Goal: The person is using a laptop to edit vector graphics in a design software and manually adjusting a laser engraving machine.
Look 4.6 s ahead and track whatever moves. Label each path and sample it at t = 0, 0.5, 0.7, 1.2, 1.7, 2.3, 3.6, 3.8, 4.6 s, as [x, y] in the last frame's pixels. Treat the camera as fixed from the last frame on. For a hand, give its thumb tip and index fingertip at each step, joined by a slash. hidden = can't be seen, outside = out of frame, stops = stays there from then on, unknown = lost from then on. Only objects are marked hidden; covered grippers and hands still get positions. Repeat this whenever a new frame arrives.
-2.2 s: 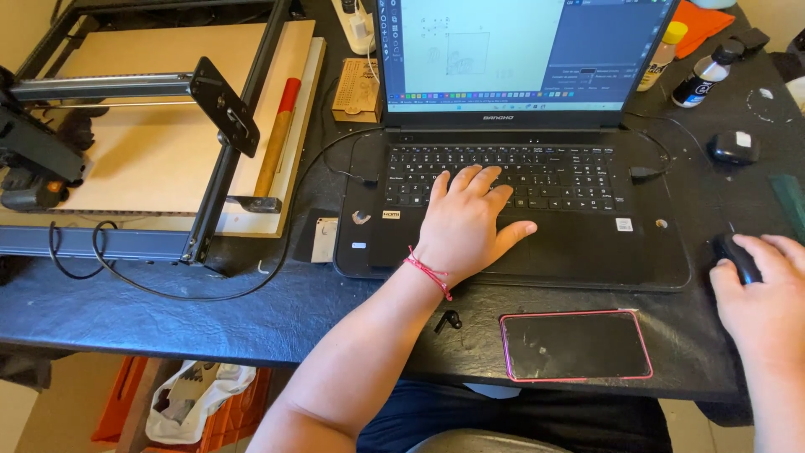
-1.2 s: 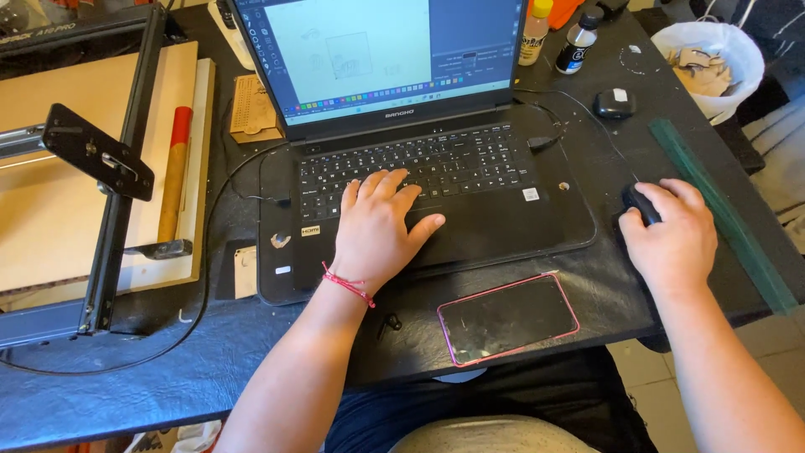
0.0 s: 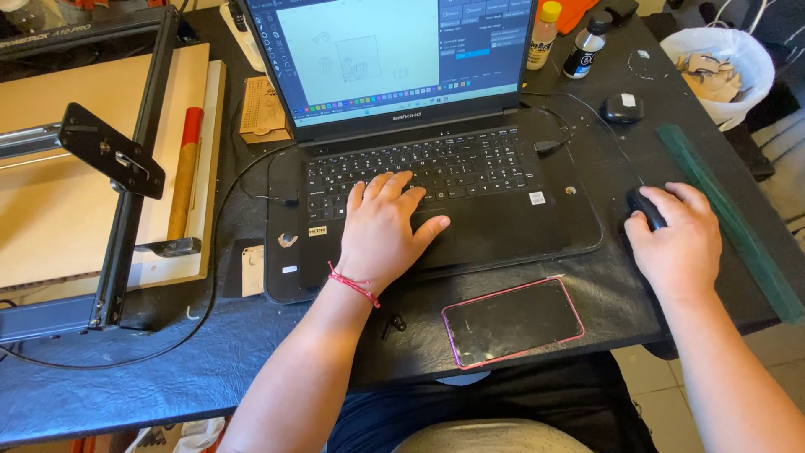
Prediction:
right hand: [643, 215]/[645, 191] [641, 213]/[648, 186] [642, 214]/[650, 184] [633, 216]/[638, 191] [626, 217]/[638, 186] [636, 215]/[640, 190] stops

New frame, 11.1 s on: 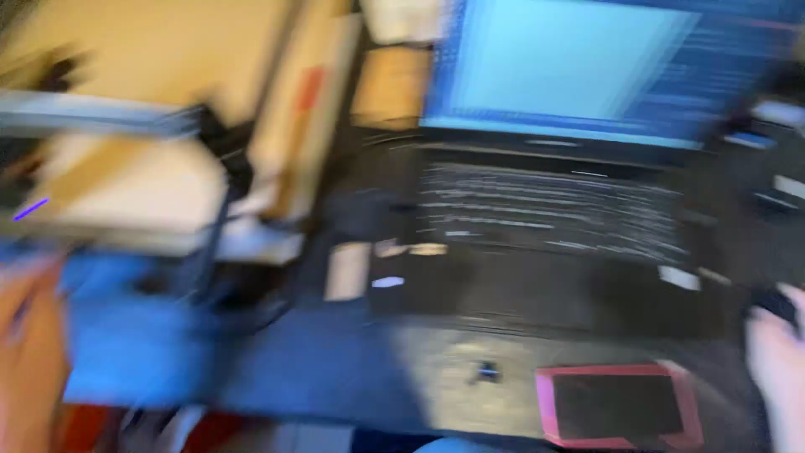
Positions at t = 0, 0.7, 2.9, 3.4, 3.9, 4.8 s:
black wired computer mouse: [772, 311] outside hidden hidden hidden outside
left hand: [48, 282]/[61, 270] [311, 340]/[333, 335] [328, 354]/[339, 340] [43, 217]/[26, 189] [47, 212]/[59, 196] [425, 341]/[411, 297]
right hand: [757, 315]/[771, 289] outside unknown

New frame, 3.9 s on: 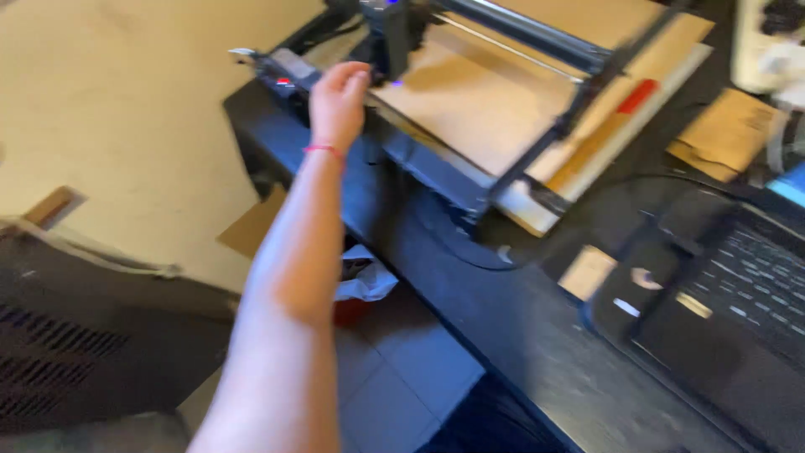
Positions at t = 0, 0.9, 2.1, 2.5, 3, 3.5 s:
left hand: [357, 78]/[367, 70] [609, 354]/[619, 307] stops

